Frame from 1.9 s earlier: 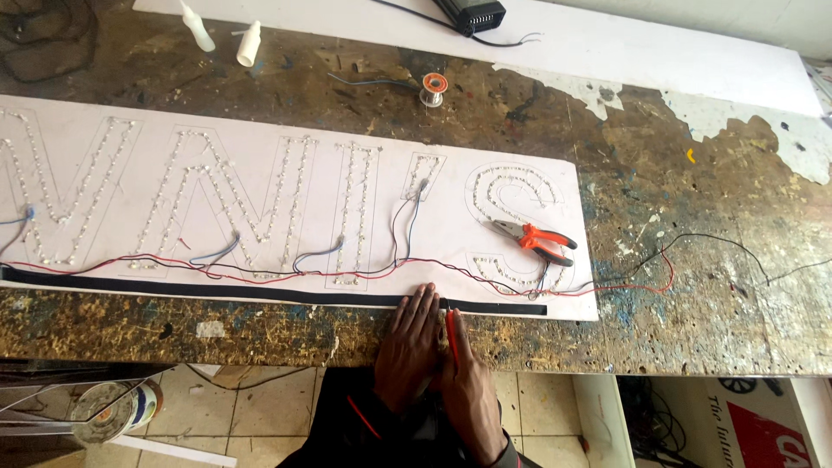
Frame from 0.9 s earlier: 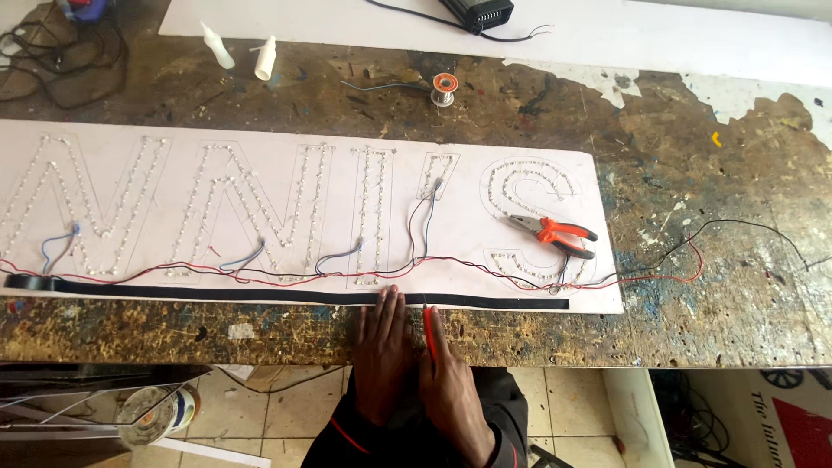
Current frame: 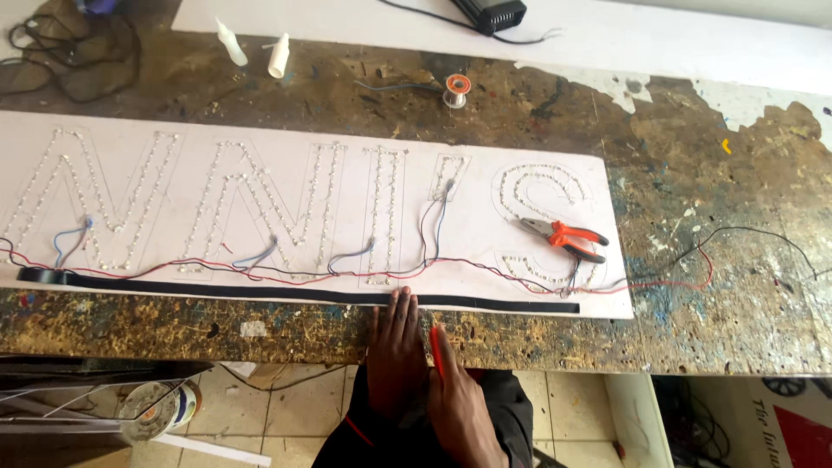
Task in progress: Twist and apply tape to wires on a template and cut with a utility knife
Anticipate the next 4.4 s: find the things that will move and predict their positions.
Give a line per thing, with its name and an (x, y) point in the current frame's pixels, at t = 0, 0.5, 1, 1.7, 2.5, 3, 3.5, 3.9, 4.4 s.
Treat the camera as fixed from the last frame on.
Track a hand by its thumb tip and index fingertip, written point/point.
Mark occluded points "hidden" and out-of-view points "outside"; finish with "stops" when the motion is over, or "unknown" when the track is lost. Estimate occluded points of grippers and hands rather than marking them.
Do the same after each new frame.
orange utility knife: (435, 351) (388, 331) (383, 327) (360, 334) (338, 338) (406, 277) (388, 219) (396, 222) (396, 222)
left hand: (423, 330)/(414, 295) (384, 327)/(381, 297) (379, 321)/(371, 294) (350, 317)/(346, 288) (323, 327)/(319, 293) (328, 321)/(320, 292) (366, 318)/(358, 298) (468, 325)/(471, 314) (496, 325)/(494, 300)
right hand: (435, 373)/(435, 325) (387, 357)/(392, 309) (382, 352)/(386, 304) (359, 360)/(367, 312) (327, 367)/(339, 312) (408, 300)/(412, 270) (402, 247)/(399, 230) (464, 297)/(453, 288) (545, 309)/(550, 304)

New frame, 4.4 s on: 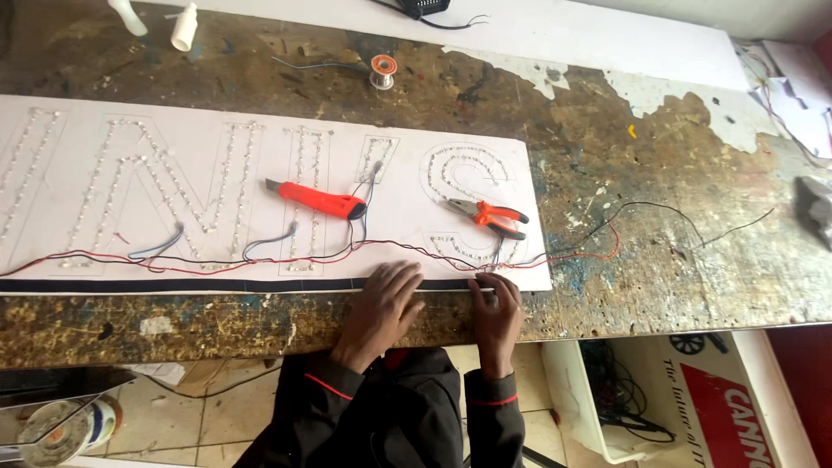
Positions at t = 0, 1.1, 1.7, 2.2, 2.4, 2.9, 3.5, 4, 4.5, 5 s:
short piece of black tape: (482, 283) (480, 285) (468, 284) (445, 304) (432, 297) (428, 294) (460, 294) (516, 281) (514, 268) (518, 259)
left hand: (425, 301)/(423, 277) (441, 306)/(445, 283) (439, 304)/(445, 284) (432, 292)/(450, 318) (433, 282)/(446, 297) (433, 277)/(440, 277) (463, 300)/(464, 290) (492, 288)/(492, 277) (496, 252)/(495, 249) (493, 252)/(494, 247)
right hand: (472, 282)/(477, 277) (500, 286)/(505, 289) (489, 294)/(486, 299) (454, 302)/(455, 306) (434, 319)/(439, 319) (429, 323)/(430, 320) (464, 306)/(462, 311) (525, 283)/(519, 283) (530, 264)/(523, 262) (522, 262)/(518, 260)

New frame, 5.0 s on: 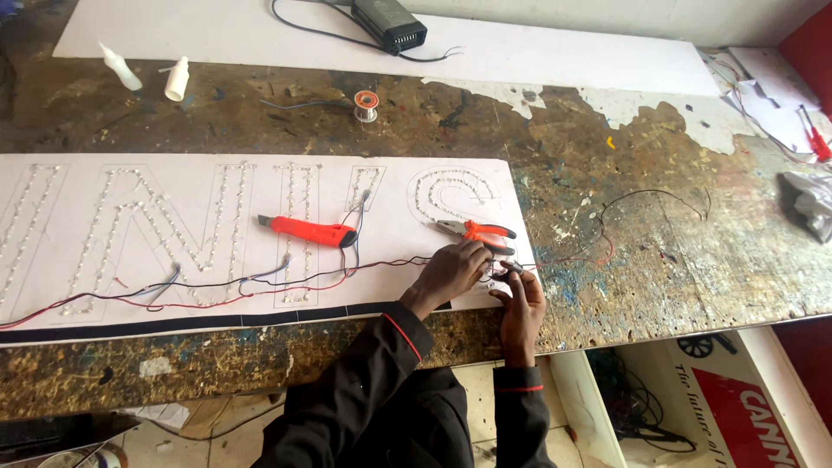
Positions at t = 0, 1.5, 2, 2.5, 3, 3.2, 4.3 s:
short piece of black tape: (510, 269) (499, 270) (490, 279) (489, 272) stops
right hand: (513, 272)/(509, 271) (508, 262)/(505, 262) (494, 279)/(490, 267) (489, 265)/(490, 258) (489, 260)/(493, 260) (483, 262)/(487, 257) (484, 266)/(488, 259)

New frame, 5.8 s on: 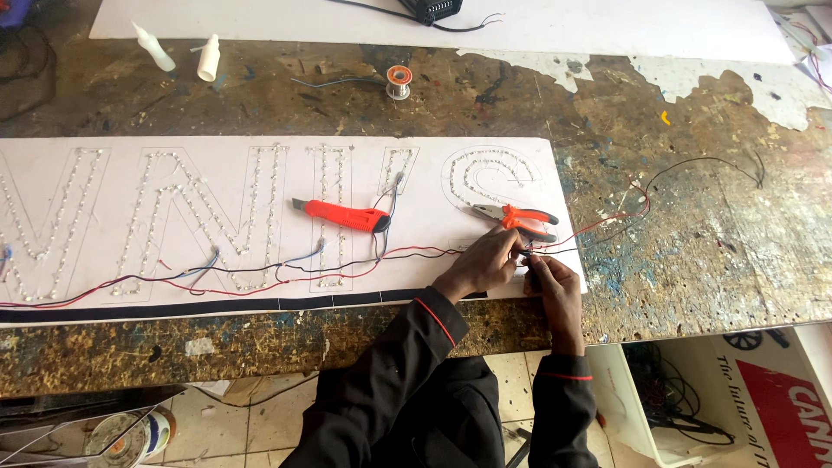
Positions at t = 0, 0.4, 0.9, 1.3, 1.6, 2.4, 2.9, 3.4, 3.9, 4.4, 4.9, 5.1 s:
short piece of black tape: (529, 266) (524, 269) (525, 263) (520, 246) (529, 244) (530, 239) (529, 249) (527, 244) (534, 240) (533, 234) (531, 234) (534, 227)
left hand: (517, 258)/(519, 252) (517, 260)/(519, 253) (521, 258)/(520, 254) (520, 254)/(519, 248) (522, 255)/(521, 243) (524, 255)/(525, 253) (521, 248)/(523, 251) (521, 240)/(526, 243) (520, 249)/(528, 240) stops
right hand: (534, 257)/(524, 263) (528, 265)/(520, 276) (552, 266)/(553, 250) (526, 246)/(520, 242) (534, 237)/(534, 235) (537, 226)/(539, 220) (542, 255)/(528, 240) (533, 254)/(528, 247) (538, 235)/(539, 235) (531, 228)/(536, 224) (526, 220)/(534, 214) (542, 216)/(542, 210)

